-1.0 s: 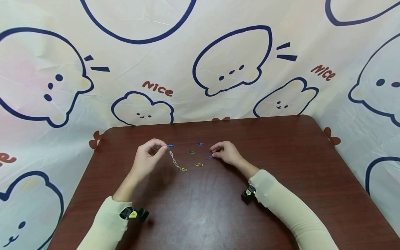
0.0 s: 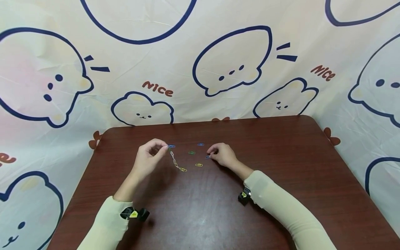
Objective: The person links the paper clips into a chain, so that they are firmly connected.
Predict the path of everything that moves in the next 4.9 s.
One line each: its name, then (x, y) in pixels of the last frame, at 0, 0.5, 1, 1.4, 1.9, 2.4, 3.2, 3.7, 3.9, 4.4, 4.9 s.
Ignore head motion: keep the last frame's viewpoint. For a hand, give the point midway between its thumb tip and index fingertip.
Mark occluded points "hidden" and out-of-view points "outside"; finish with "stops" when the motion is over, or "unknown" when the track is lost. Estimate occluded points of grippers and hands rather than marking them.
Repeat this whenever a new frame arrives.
blue paper clip: (209, 156) (208, 157) (207, 155) (205, 148) (196, 144) (178, 145) stops
right hand: (205, 155) (205, 156) (204, 155) (202, 149) (195, 144) (177, 145) stops

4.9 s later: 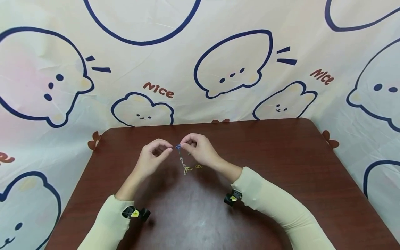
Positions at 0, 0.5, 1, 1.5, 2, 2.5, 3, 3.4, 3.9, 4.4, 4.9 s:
yellow paper clip: (199, 167) (199, 167) (199, 167) (199, 167) (199, 167) (199, 166) (198, 166) (198, 167) (197, 161) (191, 152) (181, 148)
right hand: (177, 146) (174, 145) (185, 149) (195, 161) (198, 165) (196, 167) (195, 166) (196, 167) (195, 161) (189, 153) (179, 149)

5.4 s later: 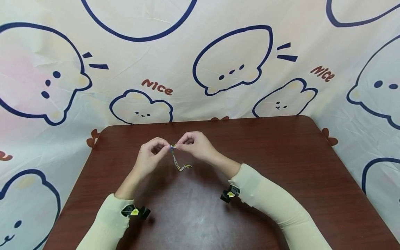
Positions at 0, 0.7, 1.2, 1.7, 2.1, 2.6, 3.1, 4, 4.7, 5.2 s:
paper clip chain: (177, 163) (178, 163) (178, 163) (189, 162) (187, 162) (187, 162) (186, 162) (181, 164) stops
blue paper clip: (172, 148) (172, 146) (172, 147) (184, 150) (183, 150) (182, 151) (179, 151) stops
right hand: (173, 147) (176, 146) (177, 144) (177, 144) (177, 144) (176, 145) (181, 140) (196, 137) (198, 142) (196, 144)

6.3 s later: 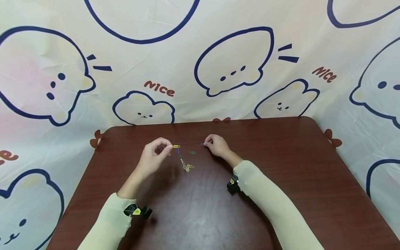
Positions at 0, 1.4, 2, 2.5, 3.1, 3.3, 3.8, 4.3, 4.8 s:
blue paper clip: (203, 144) (195, 138) (181, 143) (178, 144) (180, 145) (181, 145) (182, 142) (181, 142) (178, 143)
right hand: (201, 144) (194, 138) (179, 142) (176, 143) (178, 143) (179, 143) (180, 141) (180, 140) (176, 142)

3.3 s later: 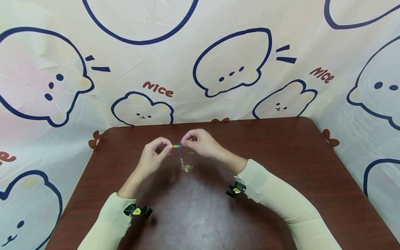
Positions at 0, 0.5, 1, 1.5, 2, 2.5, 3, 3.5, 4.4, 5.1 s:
paper clip chain: (184, 165) (182, 165) (185, 165) (185, 165) (181, 166) (174, 167) stops
blue paper clip: (179, 151) (179, 153) (181, 153) (179, 154) (174, 155) (164, 155) stops
yellow paper clip: (176, 147) (179, 146) (180, 146) (177, 148) (173, 149) (162, 149) (158, 148) (159, 148) (161, 148) (162, 149)
blue paper clip: (180, 145) (181, 143) (180, 142) (177, 144) (176, 144) (166, 144) (161, 143) (162, 143) stops
left hand: (168, 146) (169, 148) (171, 145) (170, 145) (167, 145) (157, 145) (153, 145) (154, 145) stops
right hand: (178, 144) (179, 141) (179, 141) (175, 143) (176, 141) (183, 142) (189, 146) (190, 149) (187, 154) (189, 154)

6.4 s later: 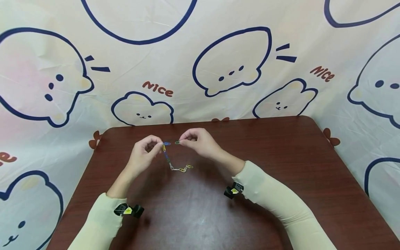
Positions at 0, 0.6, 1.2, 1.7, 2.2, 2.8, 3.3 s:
paper clip chain: (172, 167) (172, 167) (172, 167) (172, 166) (172, 166) (182, 164) (181, 165)
blue paper clip: (166, 154) (167, 155) (167, 156) (164, 154) (168, 156) (180, 155) (177, 157)
yellow paper clip: (164, 149) (165, 149) (165, 149) (162, 148) (165, 149) (178, 149) (175, 152)
blue paper clip: (167, 143) (167, 144) (167, 145) (166, 144) (167, 145) (176, 145) (173, 147)
green paper clip: (177, 142) (168, 144) (167, 144) (171, 143) (173, 142) (175, 142) (172, 144)
right hand: (176, 142) (167, 143) (166, 144) (170, 143) (171, 142) (173, 141) (170, 144)

